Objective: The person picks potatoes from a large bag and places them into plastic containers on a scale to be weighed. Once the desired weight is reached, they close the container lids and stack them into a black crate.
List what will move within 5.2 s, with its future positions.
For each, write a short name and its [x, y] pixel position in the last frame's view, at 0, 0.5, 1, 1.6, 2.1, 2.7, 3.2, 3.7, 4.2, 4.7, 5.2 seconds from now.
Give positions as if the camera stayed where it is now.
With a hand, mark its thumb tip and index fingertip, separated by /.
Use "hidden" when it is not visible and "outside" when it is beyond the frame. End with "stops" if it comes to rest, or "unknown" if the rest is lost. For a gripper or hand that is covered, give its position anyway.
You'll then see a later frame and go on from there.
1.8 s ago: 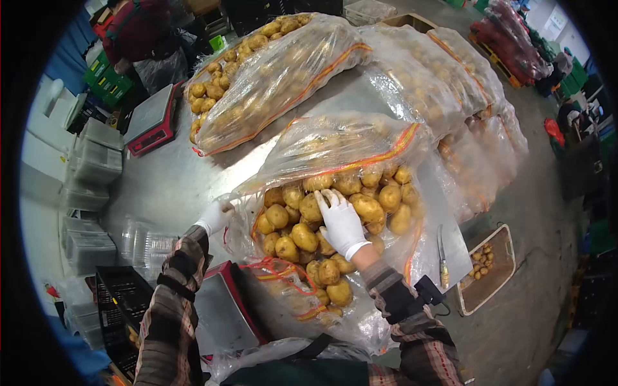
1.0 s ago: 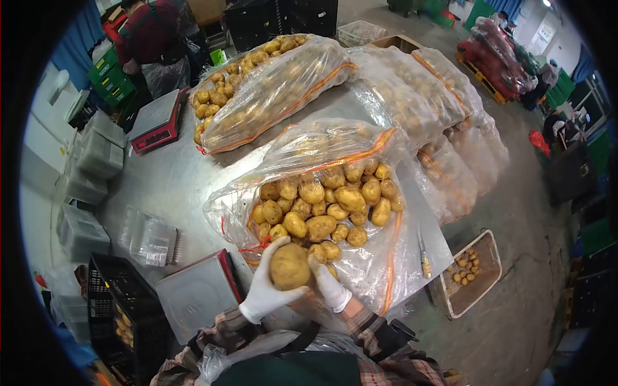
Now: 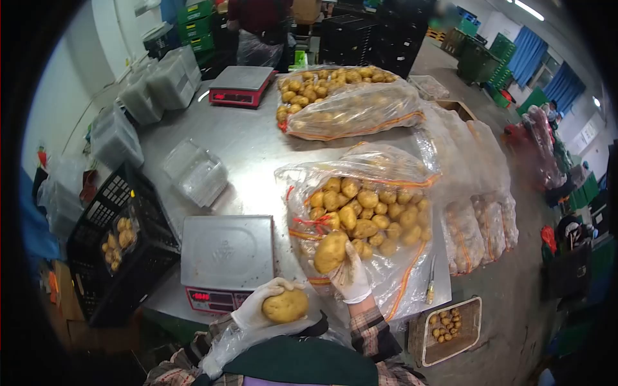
large oval yellow potato: [285, 305] [274, 320] [253, 306] [265, 284] [283, 283] [280, 285] [270, 268] [206, 259] [215, 257] stops
oval yellow potato: [331, 252] [285, 286] [313, 286] [297, 303] [311, 304] [311, 305] [308, 287] [254, 273] [252, 253] stops
clear plastic clamshell container: hidden hidden hidden [187, 177] [197, 174] [196, 175] [224, 244] [207, 249] [207, 249] [220, 253] [232, 255]
left hand: [282, 289]/[293, 287] [276, 306]/[274, 282] [242, 296]/[257, 282] [197, 196]/[193, 184] [192, 177]/[193, 177] [198, 176]/[197, 178] [227, 267]/[225, 262] [201, 254]/[198, 239] [183, 262]/[180, 248] [184, 274]/[190, 267] [209, 281]/[209, 278]
right hand: [346, 247]/[334, 235] [291, 289]/[286, 270] [320, 273]/[295, 271] [254, 309]/[251, 275] [263, 308]/[274, 274] [271, 302]/[279, 274] [283, 279]/[272, 255] [232, 257]/[227, 247] [255, 243]/[254, 234] [257, 206]/[262, 194] [268, 269]/[269, 264]

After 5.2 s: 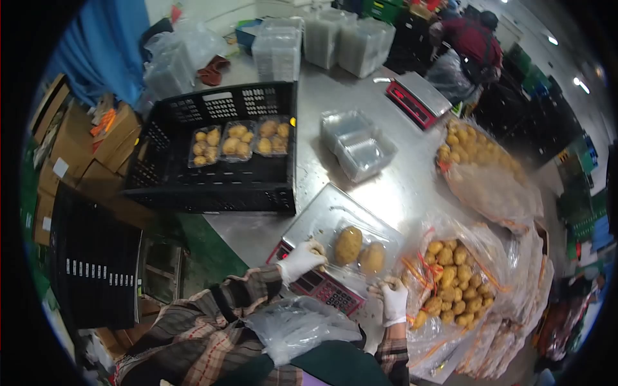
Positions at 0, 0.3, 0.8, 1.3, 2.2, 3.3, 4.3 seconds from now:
large oval yellow potato: [349, 244] [353, 231] [193, 114] [178, 136] [183, 138] stops
oval yellow potato: [372, 258] [374, 251] [200, 139] [175, 153] [182, 154] stops
clear plastic clamshell container: [359, 251] [359, 239] [188, 117] [177, 143] [182, 146] stops
left hand: [325, 260]/[325, 256] [321, 236]/[323, 218] [182, 128]/[182, 121] [168, 151]/[166, 143] [309, 30]/[332, 19] [477, 208]/[488, 198] [398, 111]/[409, 120]
right hand: [380, 283]/[383, 279] [372, 279]/[376, 272] [318, 253]/[315, 244] [352, 266]/[351, 261] [270, 237]/[278, 217] [330, 251]/[290, 249] [353, 284]/[338, 281]

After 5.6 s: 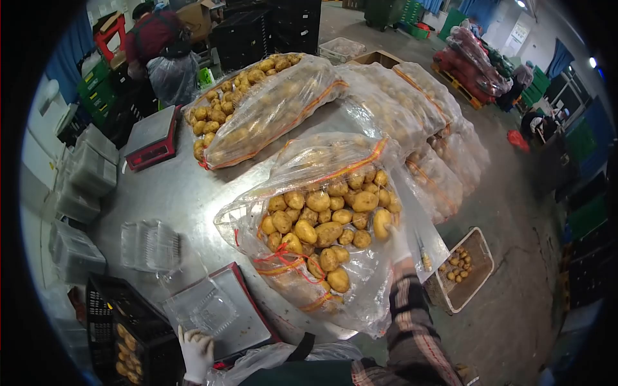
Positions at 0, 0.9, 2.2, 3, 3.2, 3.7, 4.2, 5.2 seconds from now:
elongated yellow potato: [382, 224] [279, 312] [192, 337] [201, 334] [201, 333] [202, 340] [202, 340] [209, 335]
plump yellow potato: hidden hidden [256, 310] [224, 328] stops
smooth yellow potato: [305, 232] [305, 232] [305, 232] [303, 229] [307, 231] [249, 295] [224, 343] hidden
left hand: [210, 344]/[207, 334] [289, 324]/[275, 296] [193, 336]/[180, 322] [225, 340]/[207, 327] [224, 340]/[207, 326] [191, 344]/[179, 333] [237, 359]/[209, 326] [217, 341]/[206, 328]
right hand: [382, 230]/[383, 220] [280, 313]/[279, 292] [251, 313]/[239, 314] [300, 235]/[308, 217] [305, 230]/[309, 217] [254, 283]/[243, 280] [231, 339]/[220, 322] [335, 219]/[347, 212]

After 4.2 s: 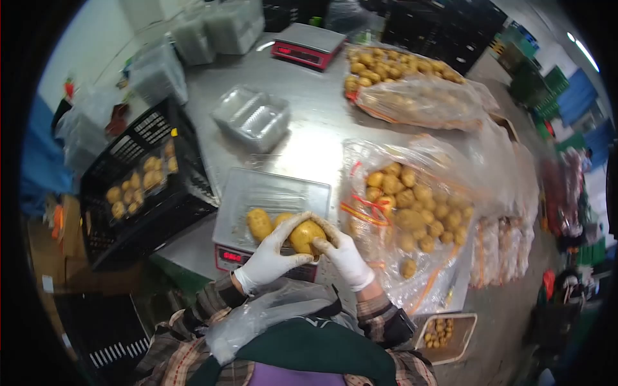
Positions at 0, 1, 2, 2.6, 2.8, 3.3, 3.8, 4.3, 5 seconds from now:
small round brownish potato: hidden hidden [400, 220] [273, 209] stops
small yellow potato: hidden hidden hidden hidden hidden hidden [428, 246] [427, 237] [288, 210]
left hand: [310, 260]/[308, 214] [277, 235]/[279, 216] [265, 244]/[268, 231] [188, 242]/[189, 233] [161, 242]/[163, 234] [223, 239]/[222, 228] [277, 230]/[276, 203] [276, 230]/[278, 201] [254, 226]/[250, 203]
right hand: [315, 239]/[310, 218] [423, 215]/[432, 216] [394, 234]/[414, 210] [285, 202]/[279, 183] [314, 184]/[317, 170] [316, 191]/[317, 176] [385, 229]/[387, 219] [419, 239]/[425, 229] [287, 210]/[295, 185]

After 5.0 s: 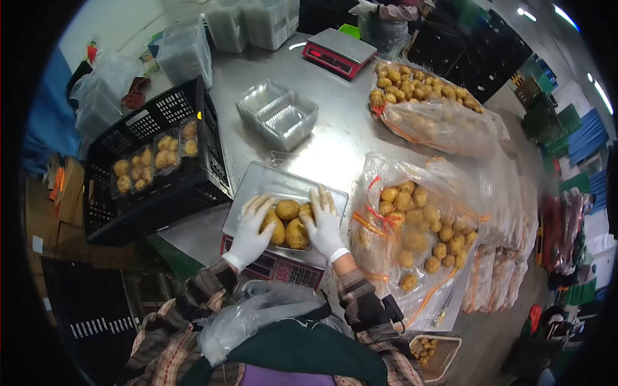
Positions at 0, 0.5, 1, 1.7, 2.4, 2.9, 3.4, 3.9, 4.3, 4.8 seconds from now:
elongated yellow potato: [273, 228] [268, 225] [268, 225] [150, 141] hidden hidden hidden hidden hidden hidden
plump yellow potato: [298, 233] [298, 233] [298, 233] [165, 171] hidden hidden hidden hidden hidden hidden
small round brownish potato: [287, 209] [287, 209] [287, 209] [176, 137] hidden hidden hidden hidden hidden hidden
small yellow potato: [307, 212] [309, 211] [309, 211] [188, 156] hidden hidden hidden hidden hidden hidden
clear plastic clamshell container: [289, 217] [287, 221] [289, 220] [173, 148] [196, 165] hidden hidden hidden hidden hidden
clear plastic clamshell container: hidden hidden hidden hidden hidden [281, 117] [277, 105] [285, 211] stops
large oblong brownish potato: [413, 241] [413, 241] [413, 241] [413, 241] [413, 241] [413, 241] [423, 243] [421, 257] [349, 249] [295, 227]
left hand: [273, 223]/[272, 200] [240, 231]/[249, 235] [250, 238]/[250, 238] [126, 134]/[135, 127] [184, 123]/[180, 112] [296, 130]/[292, 130] [281, 106]/[280, 105] [289, 253]/[303, 237] [363, 248]/[362, 224] [306, 209]/[310, 212]
right hand: [306, 212]/[318, 189] [325, 230]/[332, 212] [318, 249]/[318, 249] [269, 253]/[269, 239] [340, 259]/[338, 252] [387, 267]/[384, 261] [407, 243]/[425, 232] [441, 259]/[425, 243] [411, 250]/[407, 240] [453, 240]/[467, 238]

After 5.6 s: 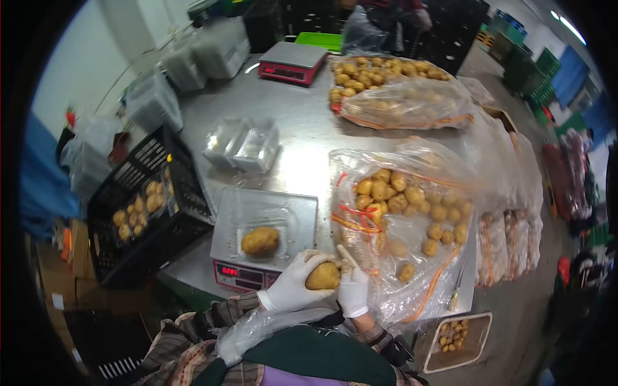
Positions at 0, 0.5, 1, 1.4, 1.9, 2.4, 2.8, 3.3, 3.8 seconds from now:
large oblong brownish potato: [260, 241] [260, 241] [267, 237] [275, 231] [295, 246] [305, 252] [300, 252] [269, 240] [269, 240]
medium yellow potato: [323, 276] [234, 225] [238, 227] [242, 240] stops
left hand: [330, 291]/[331, 259] [242, 232]/[233, 212] [272, 251]/[264, 226] [278, 242]/[273, 213] [280, 239]/[294, 219] [291, 260]/[308, 228] [282, 255]/[295, 228] [162, 231]/[169, 233] [161, 246]/[169, 242]
right hand: [344, 261]/[342, 249] [355, 263]/[370, 244] [289, 254]/[291, 239] [273, 255]/[290, 221] [289, 266]/[311, 226] [297, 274]/[323, 233] [293, 273]/[315, 233] [291, 227]/[301, 212] [302, 197]/[310, 189]

